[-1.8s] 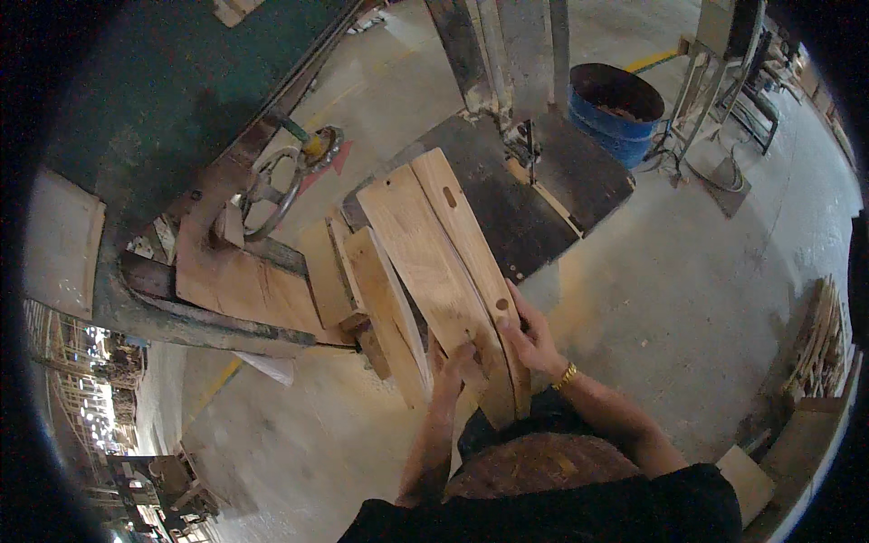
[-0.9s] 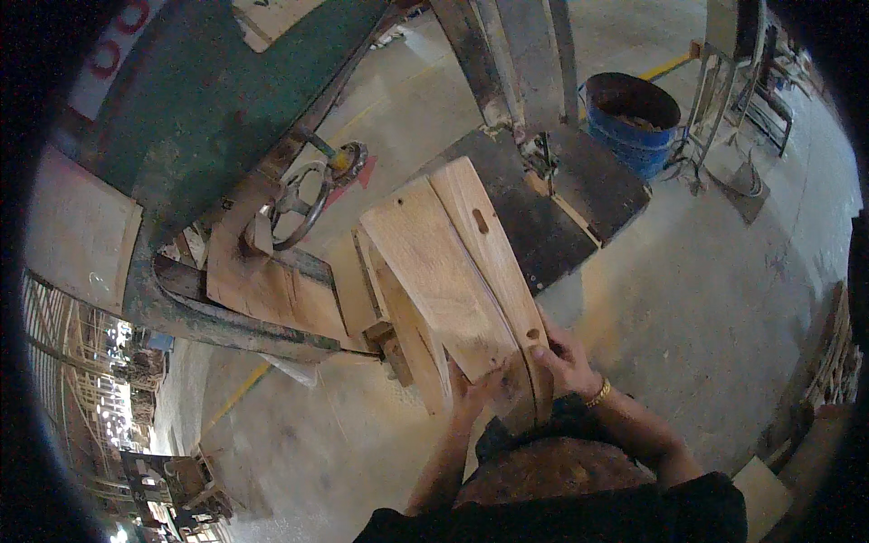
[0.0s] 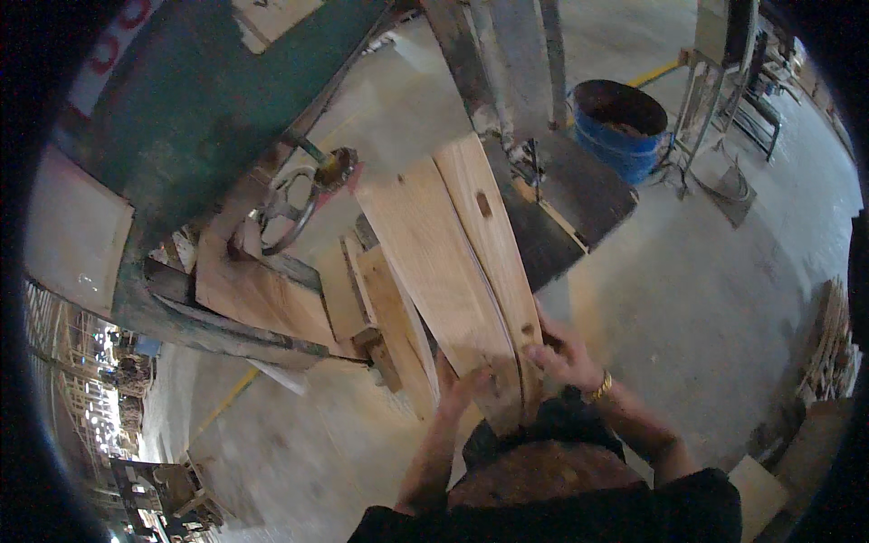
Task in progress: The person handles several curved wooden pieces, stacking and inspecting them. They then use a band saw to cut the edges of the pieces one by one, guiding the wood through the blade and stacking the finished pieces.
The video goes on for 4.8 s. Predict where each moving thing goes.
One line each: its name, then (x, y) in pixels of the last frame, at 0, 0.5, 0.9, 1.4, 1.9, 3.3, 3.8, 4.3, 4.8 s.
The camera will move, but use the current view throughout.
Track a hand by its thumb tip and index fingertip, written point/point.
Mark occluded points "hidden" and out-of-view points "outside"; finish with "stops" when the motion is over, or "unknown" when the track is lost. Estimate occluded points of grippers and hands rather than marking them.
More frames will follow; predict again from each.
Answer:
wide curved wooden plank: (443, 288) (456, 286) (457, 290) (451, 286) (446, 288) (441, 274) (452, 269) (443, 271) (445, 273)
narrow curved wooden piece with holes: (505, 271) (501, 273) (501, 275) (497, 276) (494, 280) (504, 234) (518, 240) (515, 243) (512, 249)
left hand: (475, 364)/(460, 340) (449, 269)/(457, 254) (451, 270)/(455, 255) (442, 281)/(443, 265) (433, 286)/(437, 272) (475, 355)/(453, 314) (485, 359)/(455, 312) stops
right hand: (525, 351)/(527, 304) (492, 232)/(491, 214) (491, 230)/(484, 214) (491, 247)/(480, 228) (492, 261)/(488, 234) (531, 328)/(534, 270) (535, 337)/(538, 282) stops

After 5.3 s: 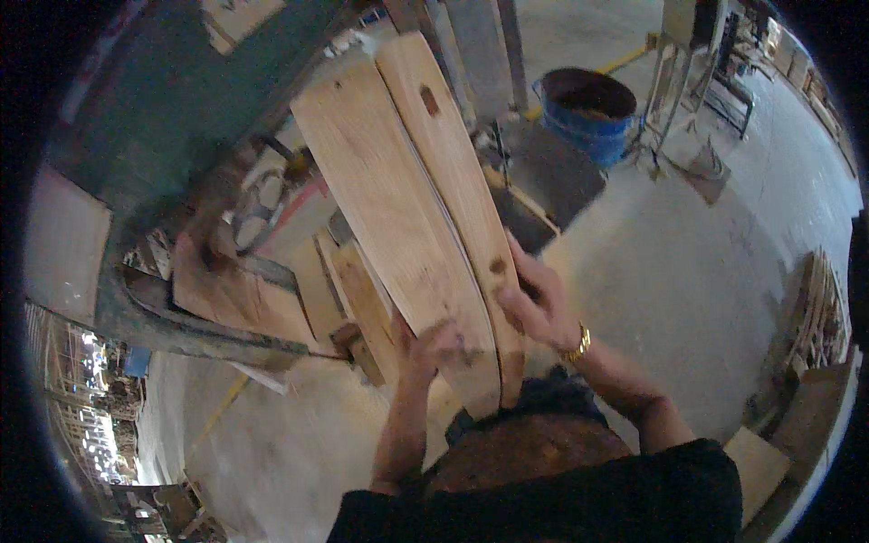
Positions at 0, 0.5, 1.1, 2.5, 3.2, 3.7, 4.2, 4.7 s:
wide curved wooden plank: (414, 247) (435, 292) (422, 313) (413, 293) (414, 308) (414, 306) (432, 305) (426, 272)
narrow curved wooden piece with holes: (475, 210) (482, 285) (458, 298) (444, 264) (459, 278) (462, 274) (470, 280) (473, 283)
left hand: (443, 323)/(422, 293) (434, 288)/(433, 269) (418, 308)/(416, 294) (432, 325)/(417, 302) (450, 356)/(424, 329) (459, 362)/(427, 332) (441, 317)/(427, 305) (422, 280)/(418, 278)
right hand: (503, 289)/(505, 234) (468, 250)/(466, 233) (448, 271)/(450, 254) (459, 296)/(462, 267) (485, 321)/(477, 285) (493, 323)/(483, 290) (470, 297)/(471, 277) (464, 298)/(470, 279)

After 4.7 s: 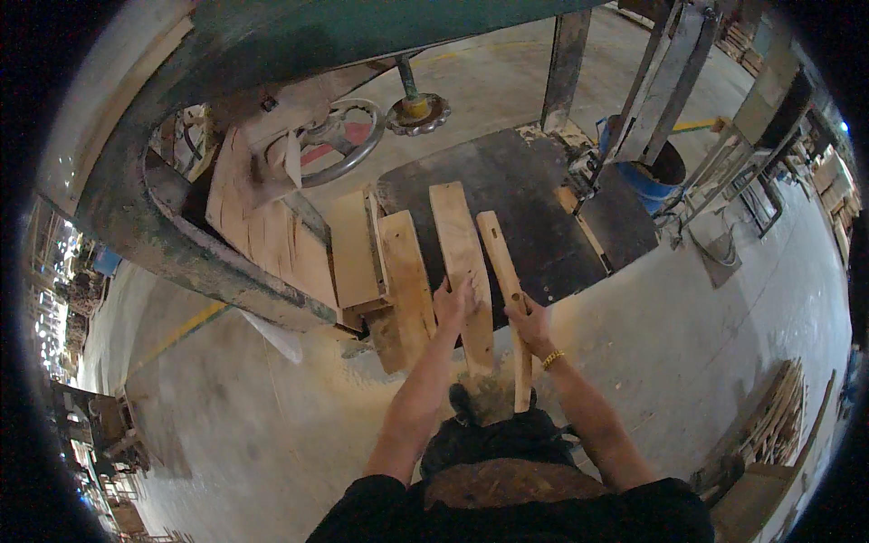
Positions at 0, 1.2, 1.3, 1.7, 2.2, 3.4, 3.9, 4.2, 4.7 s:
wide curved wooden plank: (464, 269) (459, 268) (463, 269) (475, 273) (467, 286) (451, 310) (471, 295) (468, 277) (452, 289)
narrow curved wooden piece with holes: (513, 296) (499, 254) (499, 254) (499, 254) (499, 254) (499, 254) (499, 254) (497, 243) (481, 248)
wide curved wooden plank: (409, 282) (433, 288) (427, 290) (439, 305) (427, 311) (435, 295) (464, 287) (451, 297) (435, 312)
left hand: (459, 276)/(451, 272) (431, 364)/(425, 348) (425, 372)/(426, 357) (441, 371)/(467, 354) (451, 370)/(458, 356) (447, 322)/(442, 308) (427, 220)/(421, 219) (431, 237)/(423, 231) (422, 238)/(409, 231)
right hand: (498, 307)/(506, 290) (468, 346)/(484, 323) (477, 346)/(485, 321) (502, 369)/(509, 331) (484, 371)/(492, 342) (502, 394)/(527, 370) (506, 403)/(523, 383) (487, 265)/(482, 260) (451, 236)/(451, 241)

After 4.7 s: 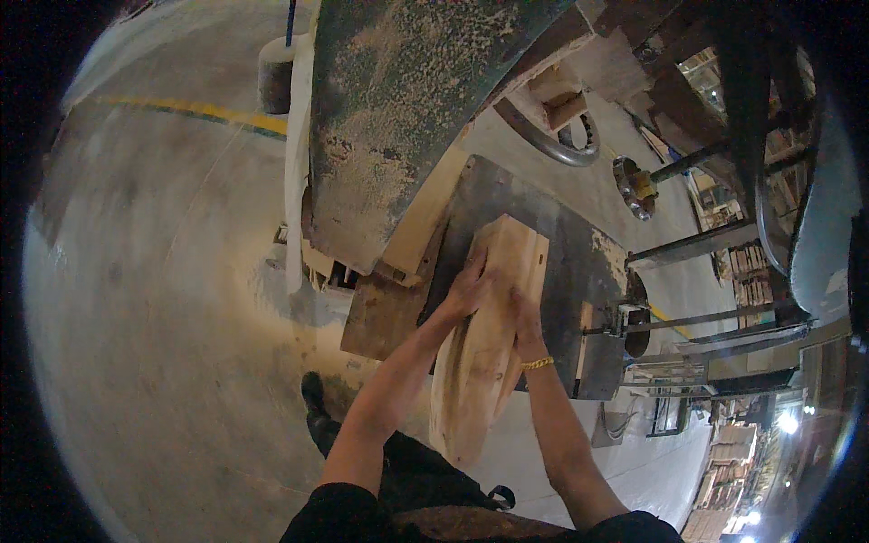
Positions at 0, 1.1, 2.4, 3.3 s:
narrow curved wooden piece with holes: (527, 319) (537, 350) (531, 352) (527, 347)
wide curved wooden plank: (459, 339) (478, 341) stops
left hand: (510, 276)/(496, 254) (462, 464)/(452, 427) (465, 464)/(458, 425) (476, 353)/(474, 330)
right hand: (526, 294)/(515, 294) (551, 243)/(534, 241) (546, 243)/(532, 239) (524, 332)/(512, 324)

